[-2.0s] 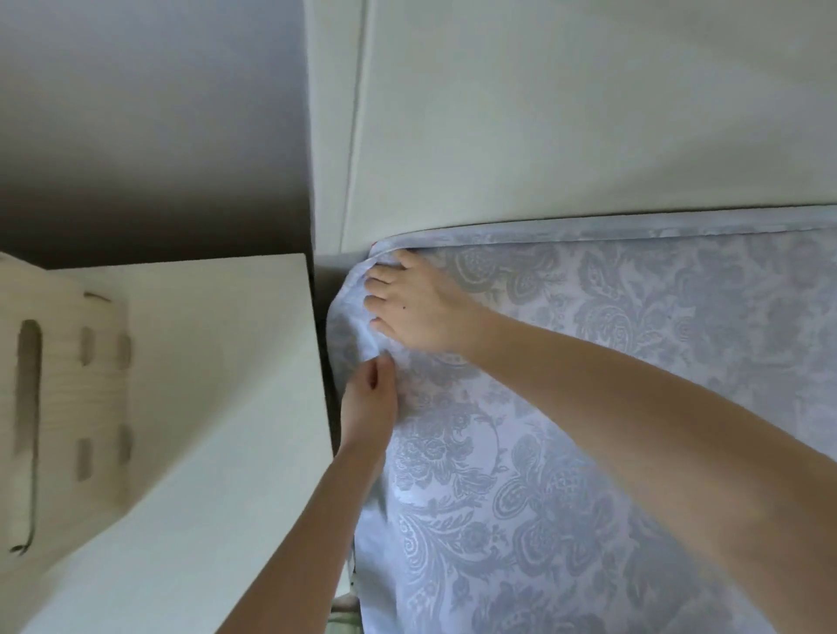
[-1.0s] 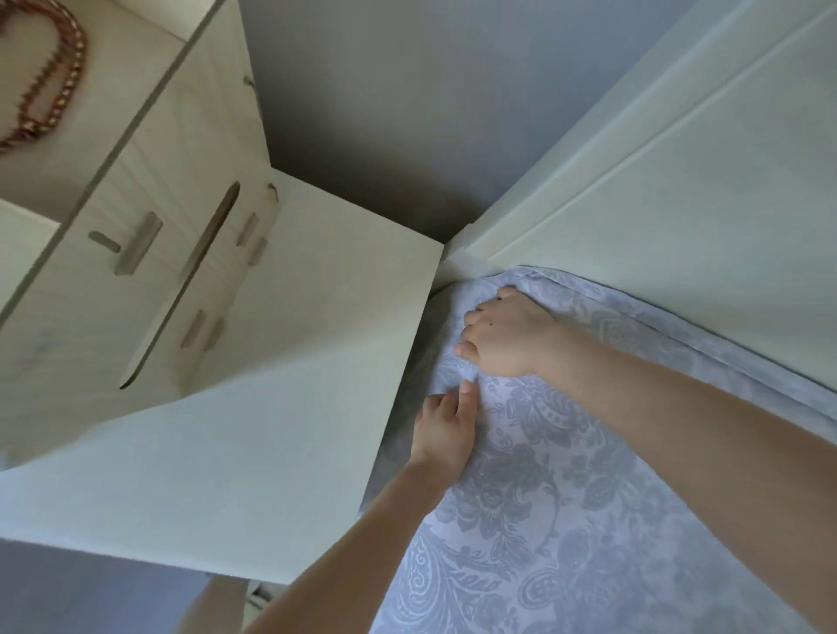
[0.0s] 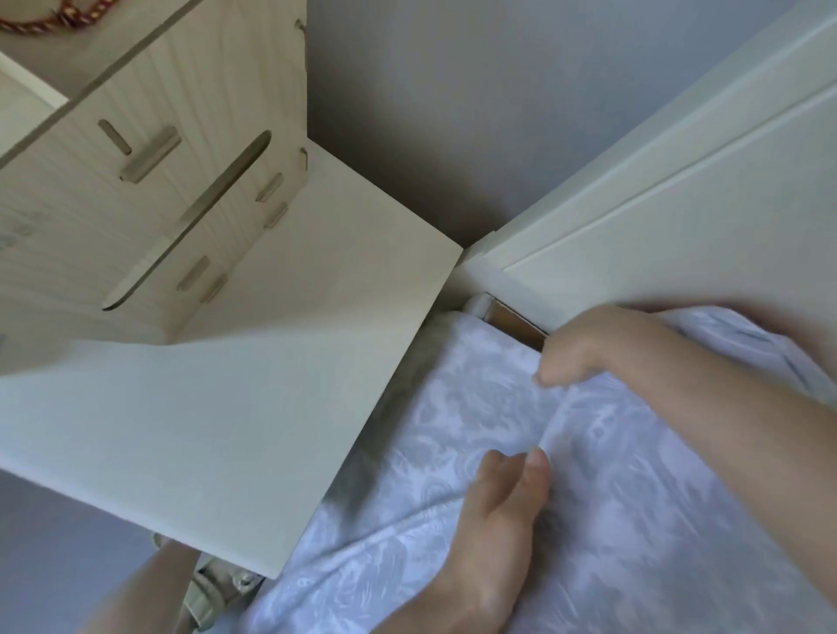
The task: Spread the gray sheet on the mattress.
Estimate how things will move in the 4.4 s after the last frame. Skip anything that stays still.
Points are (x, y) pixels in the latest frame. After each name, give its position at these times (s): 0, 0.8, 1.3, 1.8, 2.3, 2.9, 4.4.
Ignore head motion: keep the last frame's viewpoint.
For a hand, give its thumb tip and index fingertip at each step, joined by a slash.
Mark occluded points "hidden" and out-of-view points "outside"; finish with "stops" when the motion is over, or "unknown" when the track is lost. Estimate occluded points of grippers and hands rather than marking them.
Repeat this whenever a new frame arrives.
gray floral bed sheet: (588, 497) (666, 559) (603, 489) (569, 504) (550, 506) (537, 494) (530, 603)
left hand: (544, 442)/(569, 484) (556, 388)/(596, 444) (485, 347)/(511, 393) (414, 373)/(437, 374) (416, 374)/(450, 400) (403, 375)/(448, 395) (365, 495)/(393, 508)
right hand: (535, 370)/(553, 373) (565, 376)/(660, 418) (649, 309)/(630, 279) (563, 322)/(567, 302) (444, 350)/(457, 369) (423, 355)/(465, 388) (381, 458)/(407, 455)

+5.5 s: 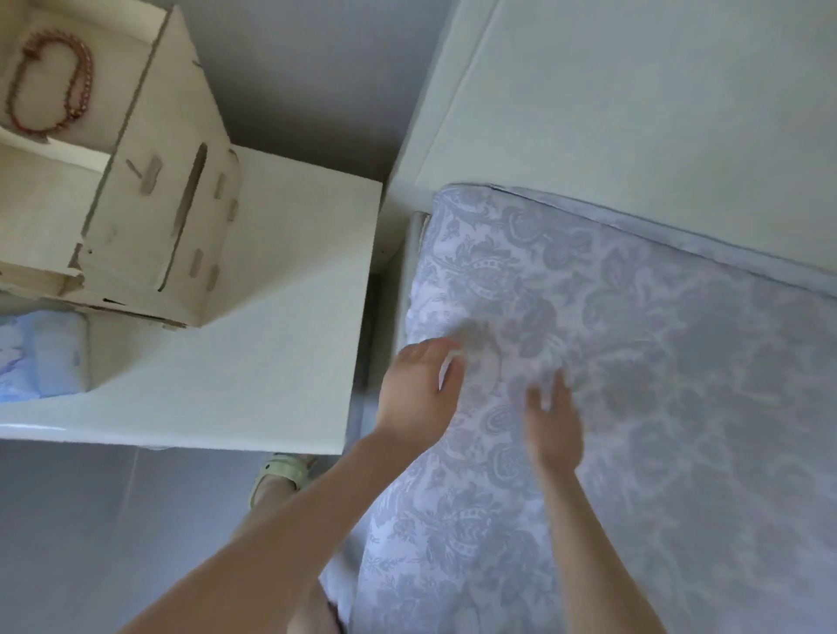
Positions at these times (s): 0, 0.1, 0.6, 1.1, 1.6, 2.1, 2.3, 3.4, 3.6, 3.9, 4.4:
gray floral bed sheet: (608, 418) (608, 418) (608, 418) (608, 418) (608, 418) (608, 418) outside outside stops
left hand: (455, 352)/(461, 344) (501, 363)/(504, 346) (658, 557)/(674, 525) outside outside outside outside outside outside unknown
right hand: (530, 386)/(539, 365) (457, 449)/(447, 421) outside outside unknown

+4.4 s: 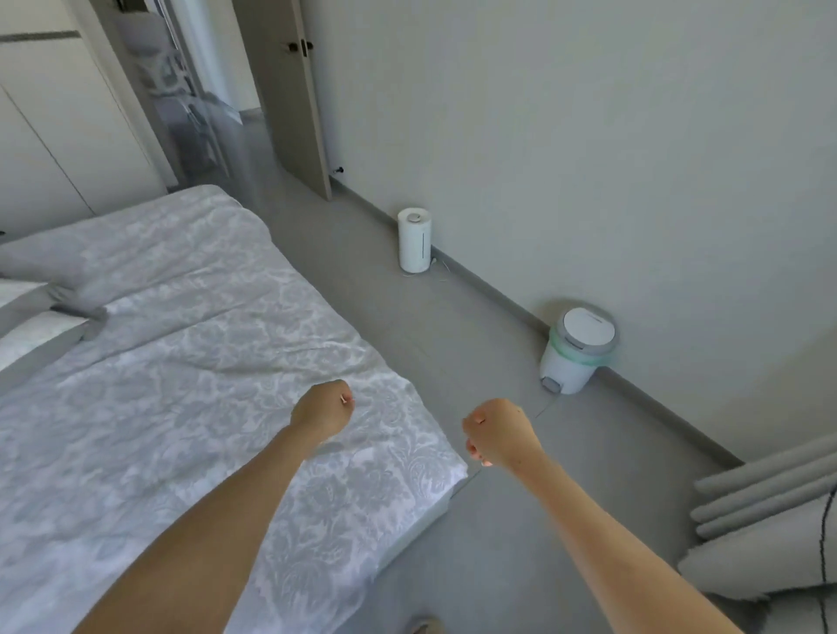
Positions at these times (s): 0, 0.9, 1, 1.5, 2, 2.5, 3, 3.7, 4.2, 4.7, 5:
gray floral bed sheet: (196, 412) (196, 412) (196, 412) (196, 412) (196, 412) (196, 412) (196, 412) (161, 199) (170, 192) (148, 184) (186, 378)
left hand: (346, 397)/(348, 402) (349, 278)/(355, 271) (344, 263)/(348, 258) (301, 208)/(307, 206) (242, 163)/(247, 165) (223, 161)/(228, 154) (199, 191)/(206, 196) (206, 205)/(206, 198) (210, 198)/(209, 193) (193, 194)/(195, 195) (144, 172)/(150, 172)
right hand: (474, 424)/(471, 436) (418, 209)/(423, 215) (403, 197)/(409, 202) (338, 158)/(347, 160) (278, 135)/(285, 132) (231, 129)/(237, 122) (186, 173)/(191, 168) (175, 205)/(178, 209) (175, 195)/(181, 193) (157, 183)/(161, 176) (114, 156)/(116, 151)

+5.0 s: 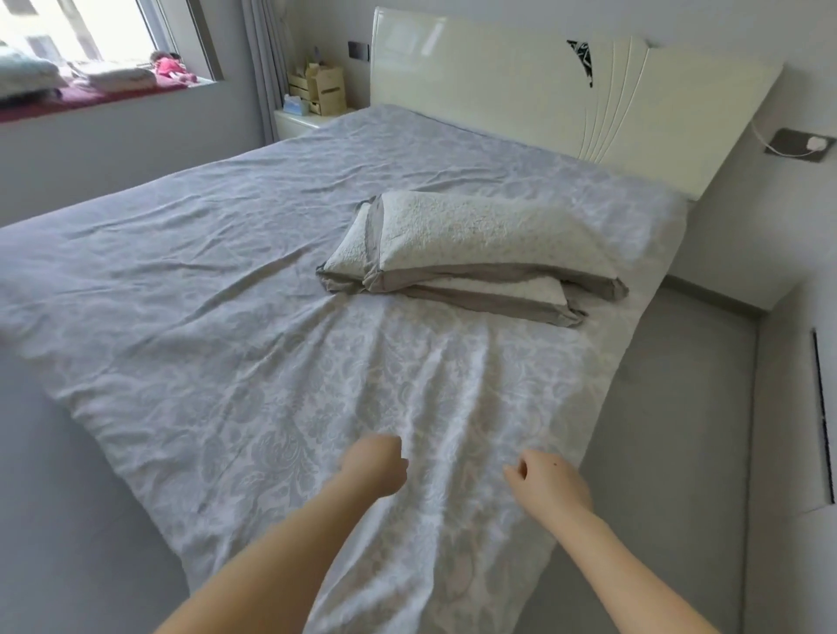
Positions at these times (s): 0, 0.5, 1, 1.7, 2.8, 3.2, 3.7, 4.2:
cream pillow with gray trim: (487, 239) (487, 239) (487, 239) (464, 235) (416, 208) (264, 114) (86, 344) (86, 344)
left hand: (403, 450)/(391, 460) (503, 364)/(504, 374) (501, 287)/(507, 286) (477, 360)/(455, 360) (358, 173)/(345, 211) (215, 92)/(200, 129) (263, 239)/(255, 258) (398, 258)/(401, 269)
right hand: (509, 456)/(524, 478) (625, 322)/(648, 331) (568, 245)/(576, 247) (498, 247)/(497, 249) (405, 114)/(407, 120) outside (312, 193)/(310, 199) (454, 237)/(467, 218)

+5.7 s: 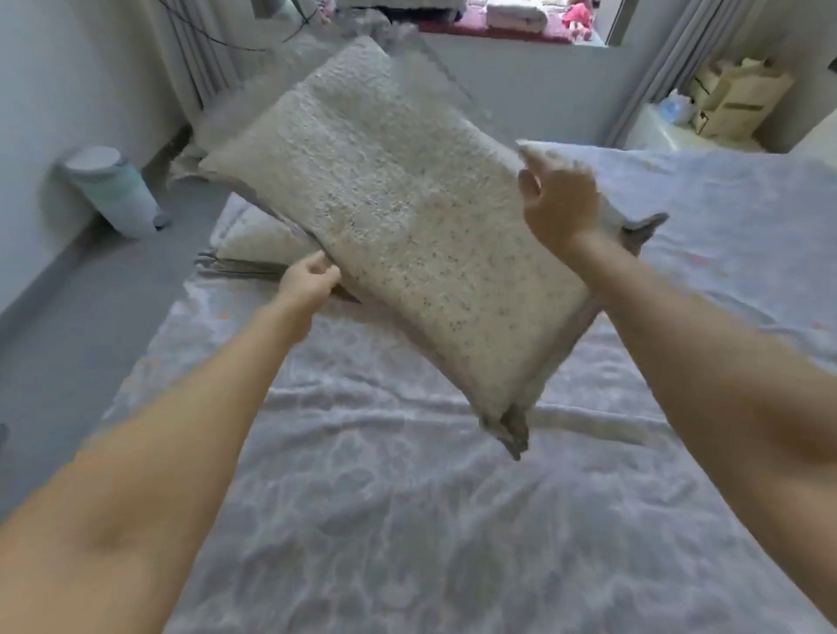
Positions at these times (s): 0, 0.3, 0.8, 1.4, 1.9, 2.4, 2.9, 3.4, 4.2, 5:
gray floral bed sheet: (458, 418) (458, 418) (453, 551) (609, 609) outside outside (735, 626) outside outside outside
cream pillow with gray trim: (418, 229) (441, 266) stops
left hand: (339, 267)/(330, 255) (370, 454)/(363, 421) outside outside outside outside outside outside outside outside
right hand: (529, 170)/(527, 141) (453, 445)/(458, 413) outside outside outside outside outside outside outside outside

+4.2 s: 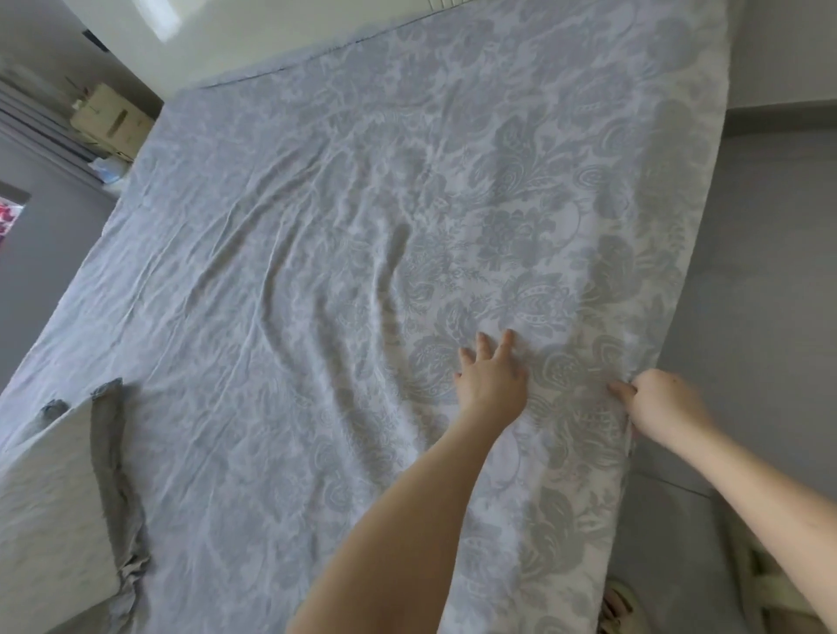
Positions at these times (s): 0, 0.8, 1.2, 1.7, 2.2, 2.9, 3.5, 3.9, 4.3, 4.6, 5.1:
gray floral bed sheet: (392, 288) (419, 232) (431, 206) (449, 165) (444, 149) (500, 109) (569, 86) (583, 70) (580, 80) (579, 87) (525, 120)
left hand: (517, 364)/(504, 327) (548, 303)/(550, 268) (591, 244)/(583, 212) (605, 167)/(577, 145) (651, 121)/(616, 116) (686, 97)/(707, 78) (702, 117)/(677, 126) (696, 108)/(671, 114) (709, 134)/(676, 141) (682, 156)/(655, 167) (664, 49)/(663, 49)
right hand: (609, 379)/(628, 409) (632, 255)/(644, 286) (666, 249)/(700, 267) (651, 130)/(665, 167) (684, 137)/(718, 149) (686, 177)/(667, 174) (682, 163)/(653, 184) (694, 148)/(650, 146) (688, 132)/(629, 150) (719, 219)/(643, 220) (674, 235)/(610, 244)

